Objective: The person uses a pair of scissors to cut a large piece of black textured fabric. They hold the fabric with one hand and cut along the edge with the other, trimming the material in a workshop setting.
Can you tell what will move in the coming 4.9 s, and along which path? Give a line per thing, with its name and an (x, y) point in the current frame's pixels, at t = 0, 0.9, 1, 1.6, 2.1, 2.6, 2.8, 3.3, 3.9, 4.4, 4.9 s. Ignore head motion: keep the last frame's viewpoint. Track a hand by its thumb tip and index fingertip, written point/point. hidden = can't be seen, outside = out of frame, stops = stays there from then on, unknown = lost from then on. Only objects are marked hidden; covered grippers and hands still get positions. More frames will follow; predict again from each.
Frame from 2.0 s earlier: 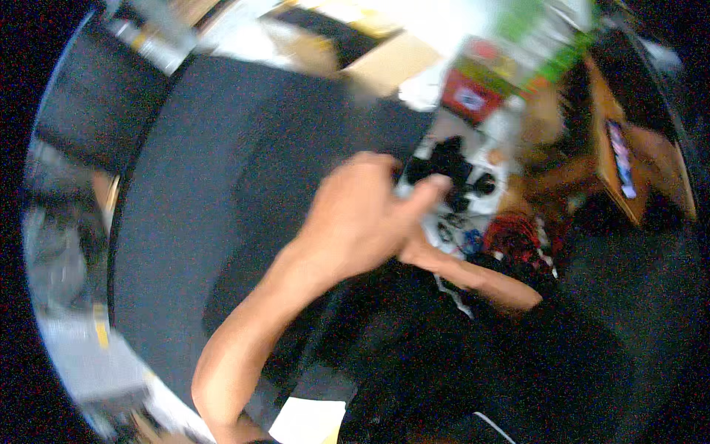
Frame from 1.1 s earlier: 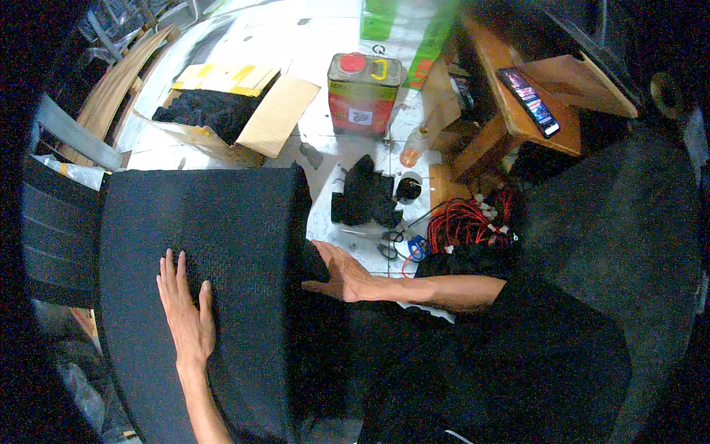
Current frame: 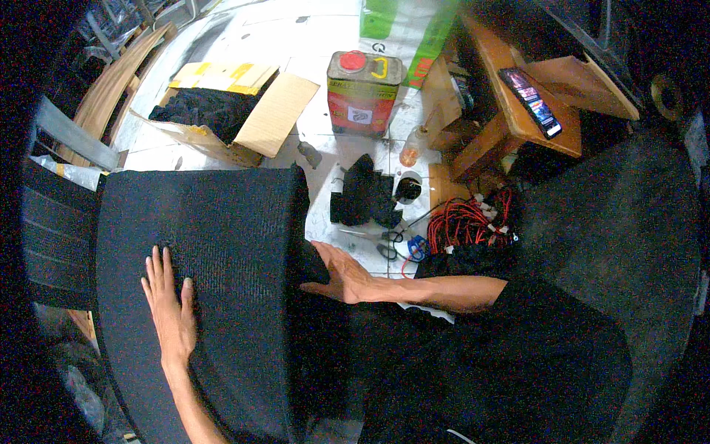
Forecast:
large black fabric-covered panel: (200, 300) (221, 332) (220, 332) (211, 340) (214, 325) (191, 306) (185, 305) (183, 303) (184, 303) (188, 302) (190, 306)
left hand: (184, 282)/(163, 250) (172, 412)/(152, 407) (173, 417)/(154, 413) outside outside outside (142, 404)/(129, 407) (155, 378)/(134, 375) stops
right hand: (306, 287)/(312, 240) (345, 274)/(336, 259) (347, 272)/(338, 258) (356, 251)/(348, 233) (322, 272)/(317, 254) (300, 294)/(306, 245) stops

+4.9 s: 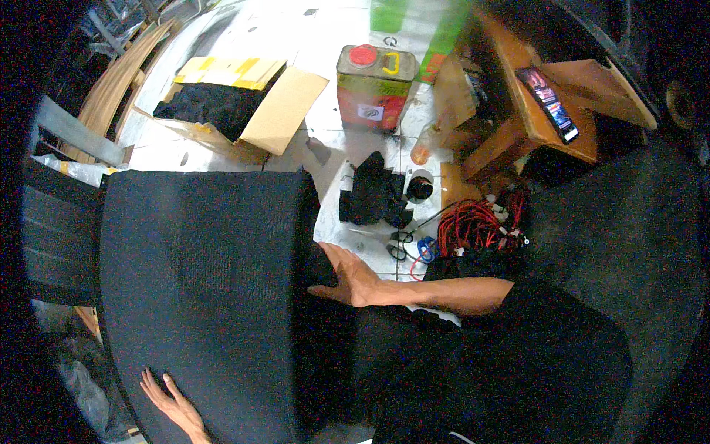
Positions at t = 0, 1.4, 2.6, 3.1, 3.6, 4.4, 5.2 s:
black-handled scissors: (395, 242) (395, 242) (395, 242) (397, 239) (395, 248) (388, 254) (393, 284)
left hand: (163, 377)/(145, 370) (162, 375)/(144, 368) (161, 372)/(143, 365) (161, 372)/(144, 364) (213, 408)/(185, 390) (389, 352)/(372, 332) (404, 302)/(375, 277)
right hand: (314, 291)/(321, 241) (315, 290)/(325, 241) (381, 251)/(383, 246) (403, 244)/(405, 232) (401, 250)/(402, 238) (401, 265)/(395, 251) (394, 307)/(377, 284)

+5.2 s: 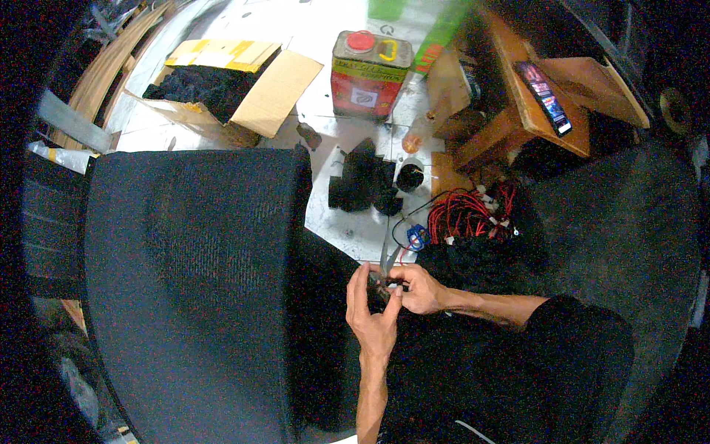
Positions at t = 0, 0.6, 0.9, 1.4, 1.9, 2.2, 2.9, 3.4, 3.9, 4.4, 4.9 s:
large black fabric-covered panel: (189, 292) (189, 292) (189, 292) (189, 292) (189, 292) (189, 292) (200, 301) (213, 328) (200, 326) (198, 371) (200, 389)
black-handled scissors: (384, 272) (372, 271) (373, 255) (374, 248) (374, 247) (372, 247) (376, 206) (373, 142) (209, 86) (290, 75) (214, 91)
left hand: (395, 290)/(365, 265) (388, 288)/(365, 270) (375, 290)/(350, 266) (370, 292)/(353, 276) (359, 305)/(349, 291) (356, 309)/(348, 294) (336, 366)/(313, 353) (345, 438)/(320, 431) outside outside outside
right hand: (384, 296)/(366, 272) (372, 303)/(363, 272) (374, 281)/(365, 253) (376, 269)/(367, 245) (374, 268)/(368, 245) (372, 269)/(368, 245) (379, 231)/(371, 208) (356, 169)/(351, 140) (203, 106)/(211, 85) (279, 102)/(284, 87) (221, 100)/(219, 102)

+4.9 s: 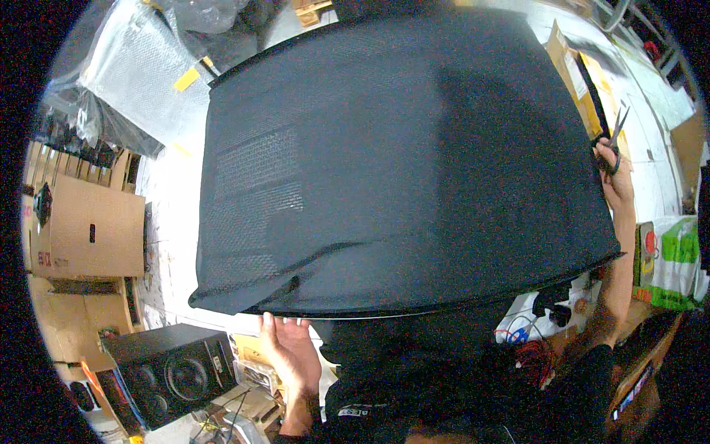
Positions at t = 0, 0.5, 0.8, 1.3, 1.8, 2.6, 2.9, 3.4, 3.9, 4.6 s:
large black fabric-covered panel: (405, 172) (390, 161) (395, 160) (459, 194) (455, 211) (471, 201) (475, 192) (526, 180) (523, 179) (549, 186)
black-handled scissors: (614, 142) (601, 132) (604, 140) (591, 196) (586, 321) (570, 363) (573, 350) (586, 344) (608, 335) (590, 314)
left hand: (256, 319)/(265, 297) (368, 252)/(383, 247) (375, 232)/(386, 228) (368, 278)/(366, 265) (381, 414)/(401, 399) (523, 300)/(528, 279) (531, 281)/(542, 264) (575, 323)/(565, 316) (564, 294)/(566, 288) (587, 284)/(609, 246)
right hand: (604, 145)/(599, 140) (591, 140)/(586, 137) (589, 139)/(584, 132) (572, 197)/(575, 186) (568, 339)/(582, 300) (582, 385)/(578, 354) (583, 374)/(585, 340) (596, 369)/(609, 328) (605, 371)/(626, 341) (573, 317)/(585, 304)

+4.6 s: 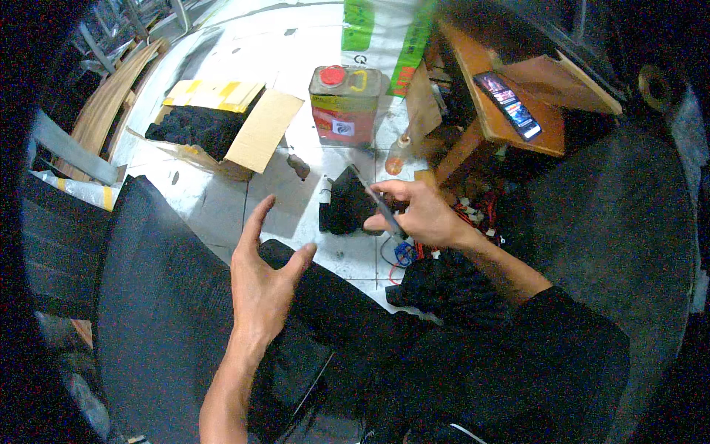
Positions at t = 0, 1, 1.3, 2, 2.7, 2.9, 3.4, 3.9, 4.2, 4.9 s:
large black fabric-covered panel: (183, 327) (211, 367) (207, 365) (202, 372) (197, 375) (194, 376) (197, 378) (200, 385) stops
black-handled scissors: (377, 200) (401, 237) (420, 262) (410, 265) (409, 273) (404, 276) (388, 285) (392, 284) (374, 306) (368, 316)
left hand: (308, 243)/(276, 200) (283, 342)/(226, 314) (305, 352)/(269, 336) (312, 339)/(302, 333) (262, 311)/(255, 308) (263, 312)/(253, 307) (260, 308)/(248, 301) (260, 305)/(247, 299) (263, 301)/(249, 297) (255, 302)/(246, 297)
right hand: (368, 233)/(366, 203) (420, 271)/(404, 232) (457, 244)/(412, 251) (439, 249)/(399, 259) (444, 255)/(400, 265) (438, 256)/(395, 268) (416, 260)/(379, 280) (420, 260)/(385, 275) (403, 287)/(360, 306) (402, 289)/(356, 318)

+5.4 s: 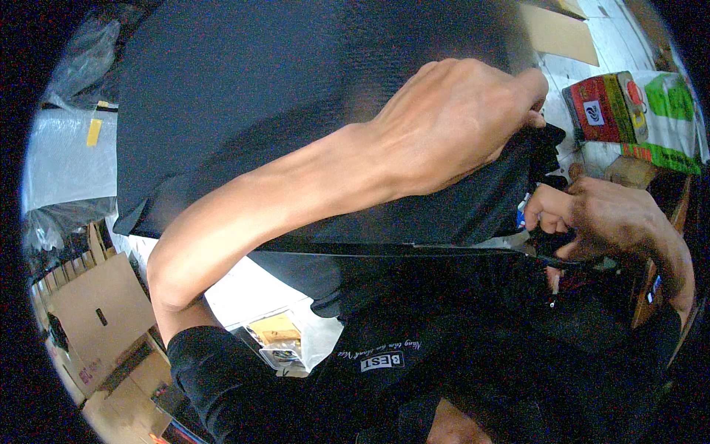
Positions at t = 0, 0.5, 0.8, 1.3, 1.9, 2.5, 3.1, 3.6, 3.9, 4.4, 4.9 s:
large black fabric-covered panel: (322, 94) (317, 98) (318, 97) (312, 98) (306, 103) (298, 97) (291, 95) (273, 97) (269, 101) (274, 91) (247, 125)
black-handled scissors: (516, 242) (507, 246) (500, 244) (491, 242) (476, 238) (451, 238) (440, 238) (409, 239) (403, 240) (377, 238) (369, 240)
left hand: (516, 119)/(511, 100) (521, 115)/(519, 98) (531, 116)/(524, 95) (524, 105)/(520, 89) (520, 101)/(512, 83) (516, 104)/(512, 88) (509, 72)/(497, 62) (504, 70)/(488, 62) (491, 63)/(475, 56) (508, 55)/(487, 50) (345, 139)/(309, 53)
right hand: (553, 254)/(541, 231) (546, 289)/(543, 235) (542, 286)/(538, 229) (532, 277)/(520, 230) (518, 266)/(512, 224) (498, 266)/(478, 221) (492, 262)/(463, 226) (456, 271)/(434, 223) (449, 278)/(426, 227) (429, 289)/(406, 226) (422, 288)/(398, 219)

